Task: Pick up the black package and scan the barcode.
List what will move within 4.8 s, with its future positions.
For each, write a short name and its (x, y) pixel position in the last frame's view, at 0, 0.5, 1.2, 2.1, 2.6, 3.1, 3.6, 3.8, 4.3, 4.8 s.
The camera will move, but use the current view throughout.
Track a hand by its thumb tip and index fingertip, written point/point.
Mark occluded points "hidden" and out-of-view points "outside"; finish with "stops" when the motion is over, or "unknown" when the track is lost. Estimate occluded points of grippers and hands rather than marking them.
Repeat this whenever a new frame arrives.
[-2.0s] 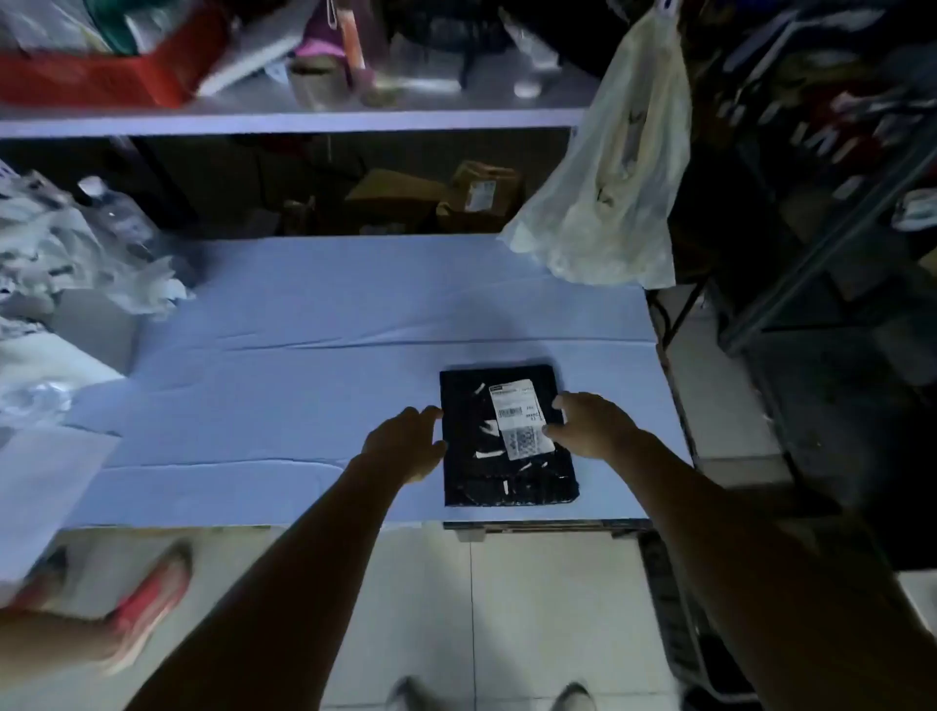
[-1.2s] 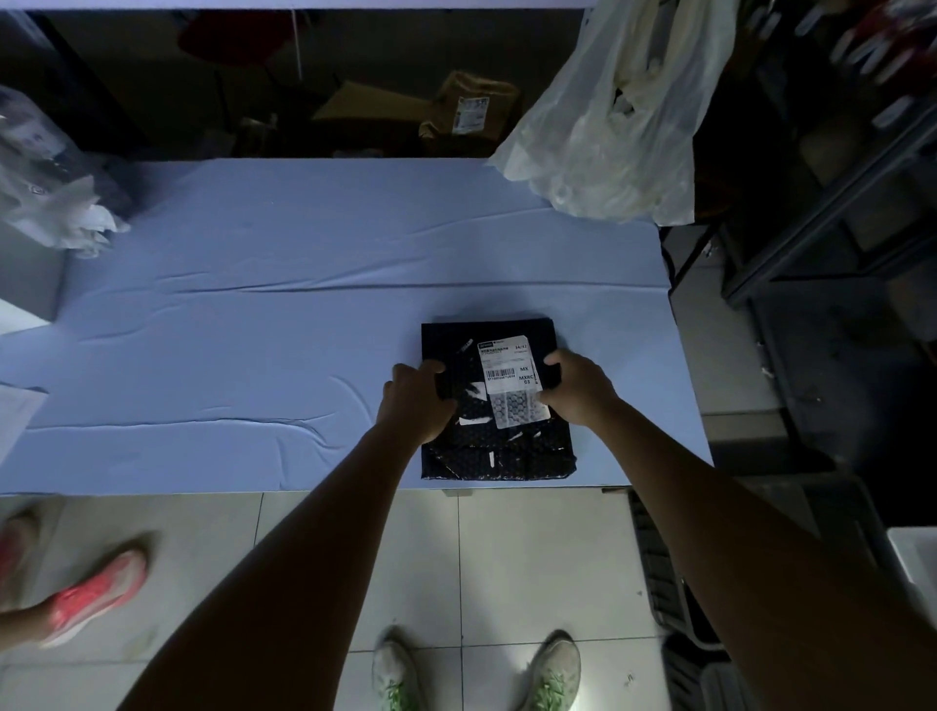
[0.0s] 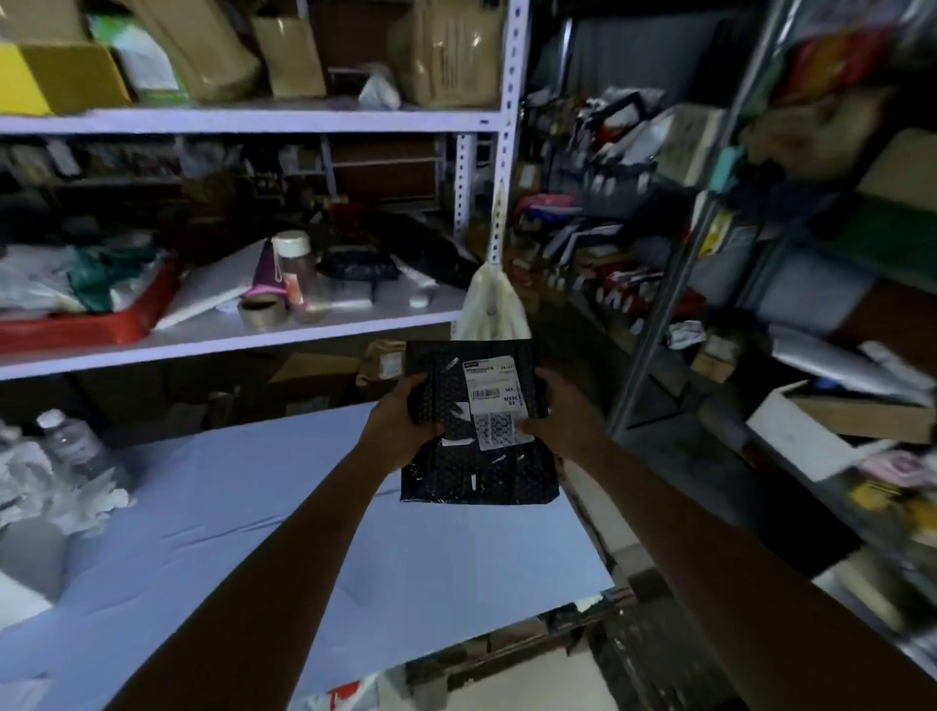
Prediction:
black bubble mailer: (477, 422) (628, 426) hidden hidden hidden hidden hidden hidden hidden hidden
left hand: (444, 429)/(423, 377) (581, 424)/(578, 351) unknown
right hand: (524, 430)/(536, 385) (690, 453)/(733, 385) unknown

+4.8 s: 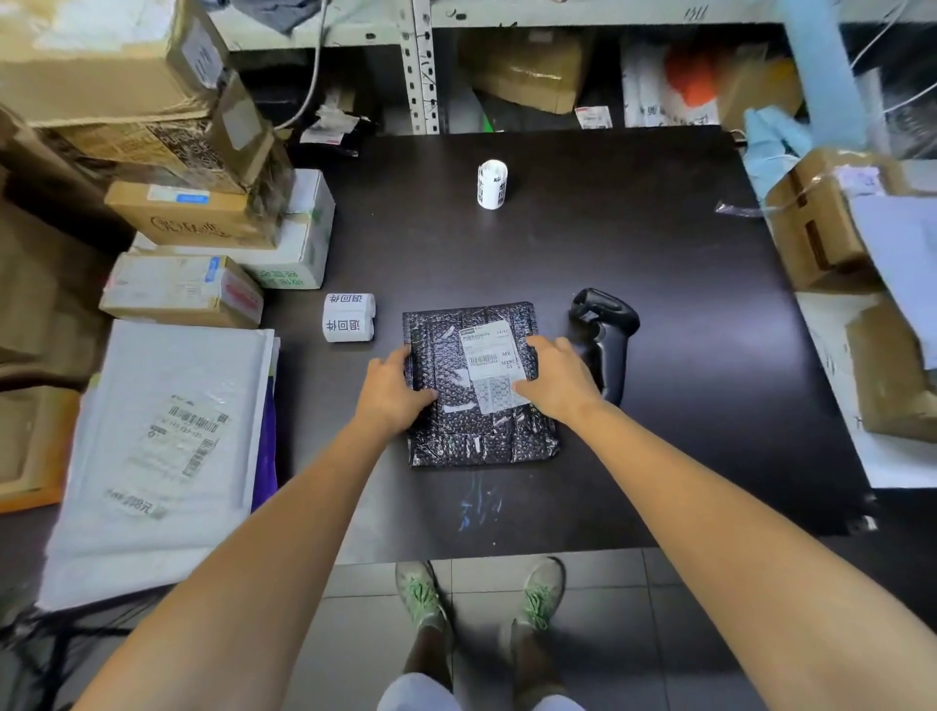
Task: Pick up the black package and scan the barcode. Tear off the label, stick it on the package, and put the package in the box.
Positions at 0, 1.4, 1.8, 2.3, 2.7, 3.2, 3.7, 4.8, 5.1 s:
black bubble mailer: (477, 384) (495, 393) (501, 374) (490, 362) (489, 362) (474, 370) (473, 369) (459, 369) (459, 369)
black barcode scanner: (609, 339) (582, 362) (593, 363) (575, 356) (581, 348) (608, 371) (625, 362) (630, 346) (630, 346)
left hand: (438, 393)/(405, 346) (444, 394)/(420, 377) (451, 373)/(432, 348) (440, 372)/(416, 329) (441, 370)/(418, 328) (435, 385)/(408, 338) (424, 367)/(405, 341) (330, 331)/(327, 319) (340, 321)/(327, 304)
right hand: (516, 386)/(533, 334) (571, 371)/(579, 364) (570, 358)/(575, 366) (555, 348)/(557, 359) (559, 340)/(562, 351) (590, 366)/(595, 367) (605, 364)/(638, 348) (363, 307)/(374, 311) (365, 301)/(369, 303)

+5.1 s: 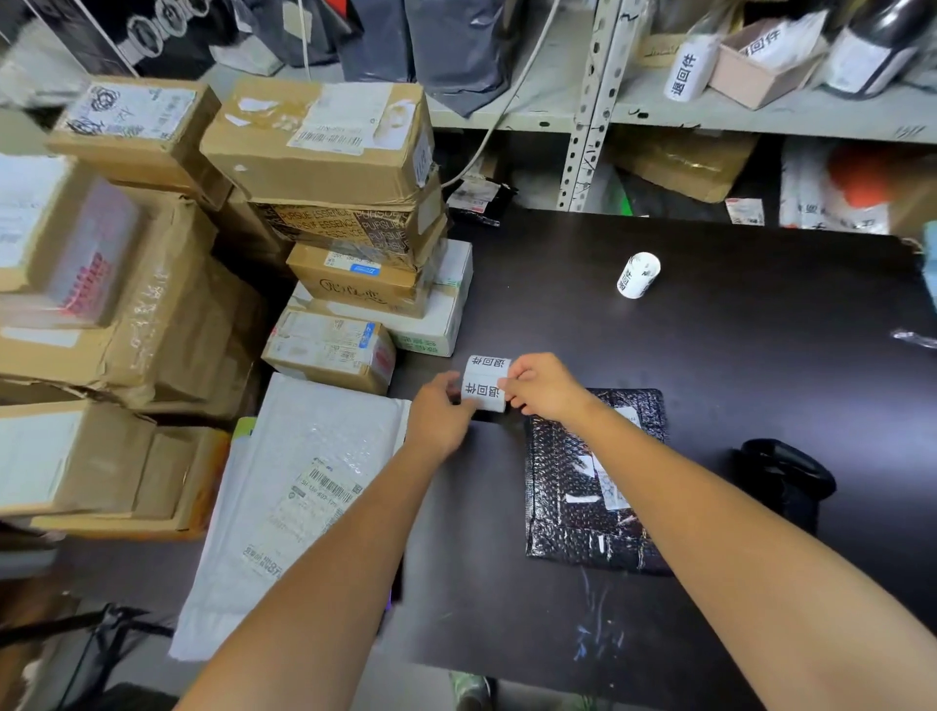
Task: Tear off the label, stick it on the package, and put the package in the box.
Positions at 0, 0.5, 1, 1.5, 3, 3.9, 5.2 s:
black bubble mailer: (596, 478) (596, 478) (596, 478) (596, 478) (606, 480) (595, 473) (583, 457)
strip of white labels: (486, 381) (488, 380) (493, 389) (479, 402) (469, 416) stops
single white printed label: hidden hidden hidden (488, 417) (614, 403) (611, 412) (591, 389)
left hand: (474, 401)/(461, 378) (476, 396)/(469, 368) (477, 406)/(471, 399) (471, 412)/(469, 400) (563, 487)/(532, 448) (542, 479)/(545, 429) (522, 481)/(523, 423)
right hand: (503, 384)/(506, 387) (509, 384)/(510, 381) (515, 378)/(524, 372) (482, 396)/(483, 395) (645, 402)/(634, 402) (628, 419)/(626, 407) (618, 441)/(640, 377)

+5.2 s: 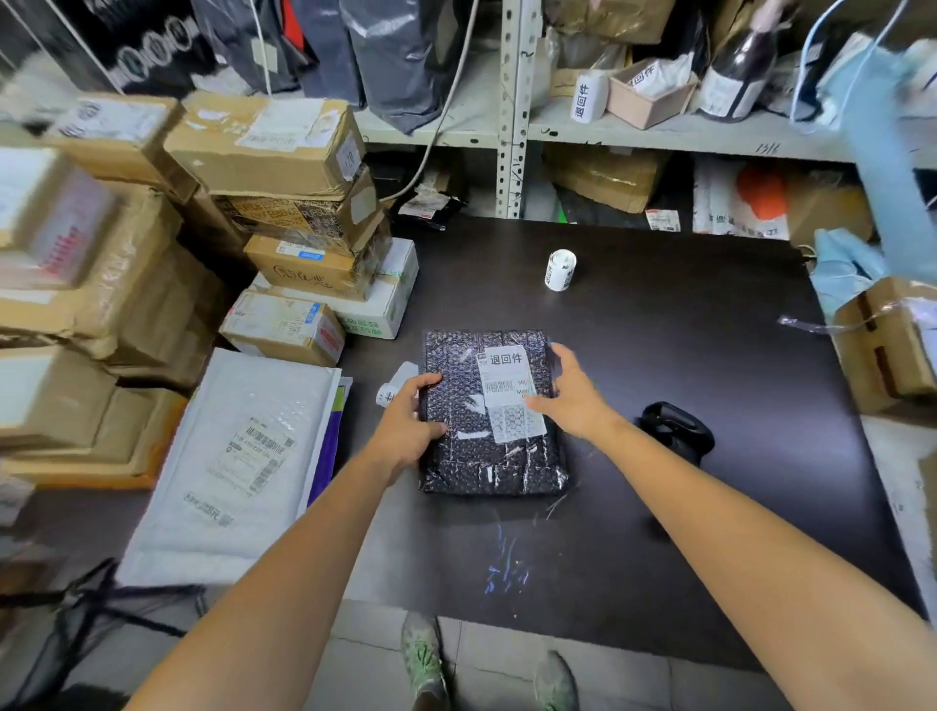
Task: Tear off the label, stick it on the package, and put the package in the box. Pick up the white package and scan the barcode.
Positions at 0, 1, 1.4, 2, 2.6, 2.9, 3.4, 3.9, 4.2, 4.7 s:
black bubble mailer: (492, 412) outside hidden outside outside outside outside outside stops
single white printed label: (505, 358) outside outside outside outside outside outside outside stops
left hand: (440, 434)/(443, 384) outside unknown
right hand: (526, 402)/(549, 349) outside outside outside outside outside outside outside outside unknown

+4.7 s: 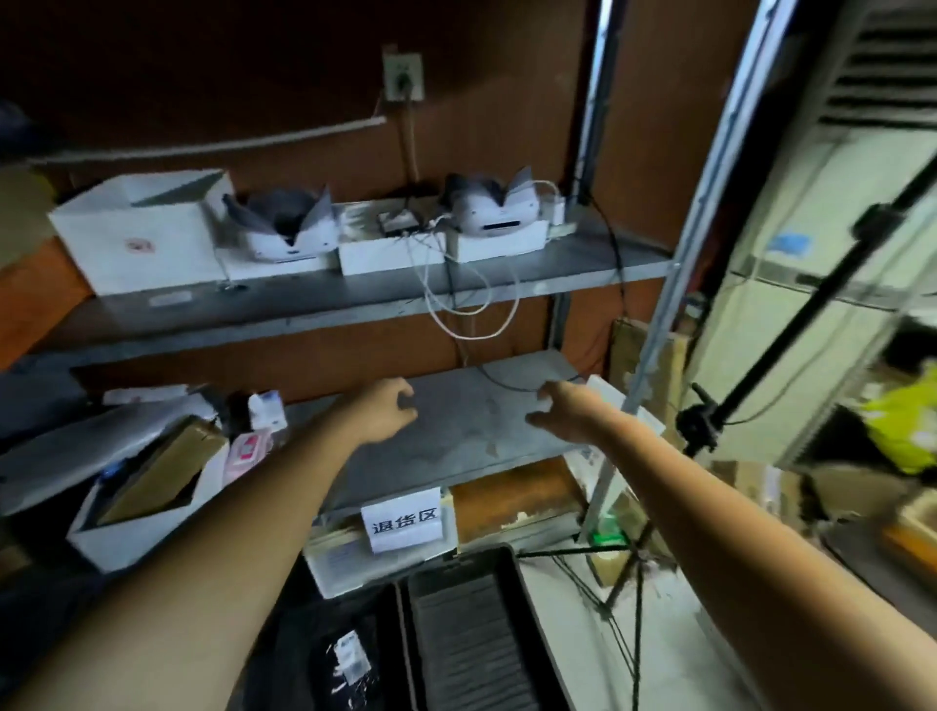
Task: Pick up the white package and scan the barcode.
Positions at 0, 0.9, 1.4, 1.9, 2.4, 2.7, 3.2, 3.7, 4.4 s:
left hand: (418, 414)/(411, 397) outside outside outside outside outside outside outside outside
right hand: (526, 416)/(541, 395) outside outside outside outside outside outside outside outside

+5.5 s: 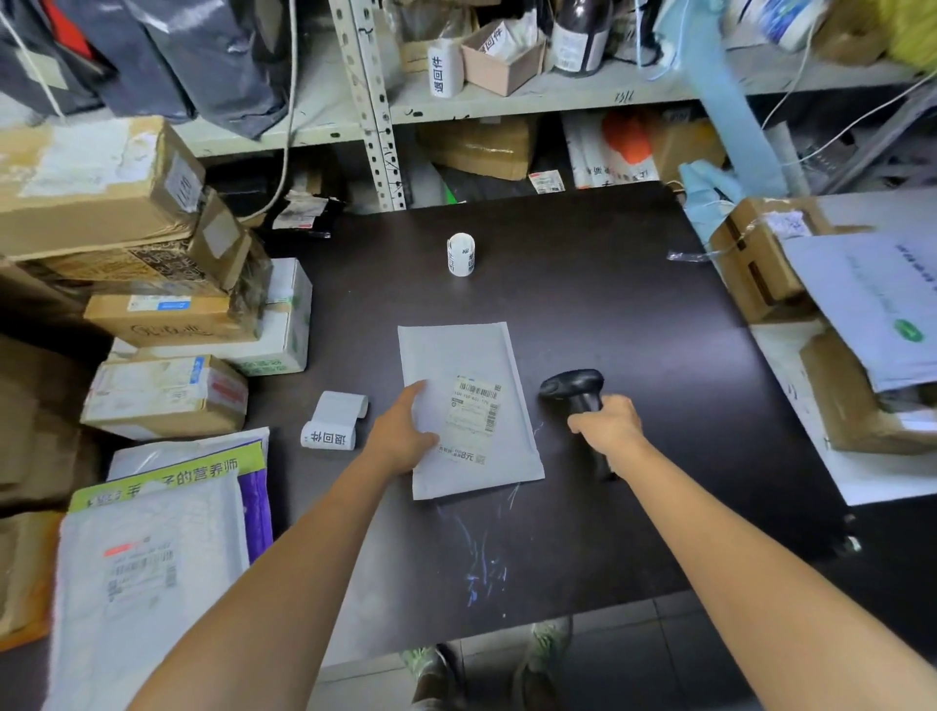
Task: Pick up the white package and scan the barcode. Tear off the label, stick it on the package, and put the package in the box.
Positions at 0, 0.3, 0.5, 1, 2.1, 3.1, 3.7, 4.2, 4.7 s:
black barcode scanner: (584, 412) (555, 390) (557, 385) (560, 382) (599, 415) stops
strip of white labels: (334, 419) (334, 419) (334, 419) (334, 419) (334, 419) (334, 419) (336, 385) (331, 384) (322, 402)
white padded mailer: (467, 409) (473, 393) (477, 388) (476, 389) (471, 417) stops
left hand: (432, 436)/(422, 381) (435, 423)/(435, 368) (442, 418)/(439, 366) (443, 420)/(440, 367) (450, 450)/(431, 394) (295, 447)/(287, 433) (328, 422)/(319, 405) (314, 398)/(312, 396) (314, 407)/(316, 397)
right hand: (573, 426)/(583, 423) (529, 396)/(540, 395) (530, 379)/(545, 382) (534, 377)/(547, 381) (579, 415)/(591, 410) (366, 416)/(385, 427) (350, 370)/(354, 369) (345, 361)/(344, 359) (321, 388)/(317, 392)

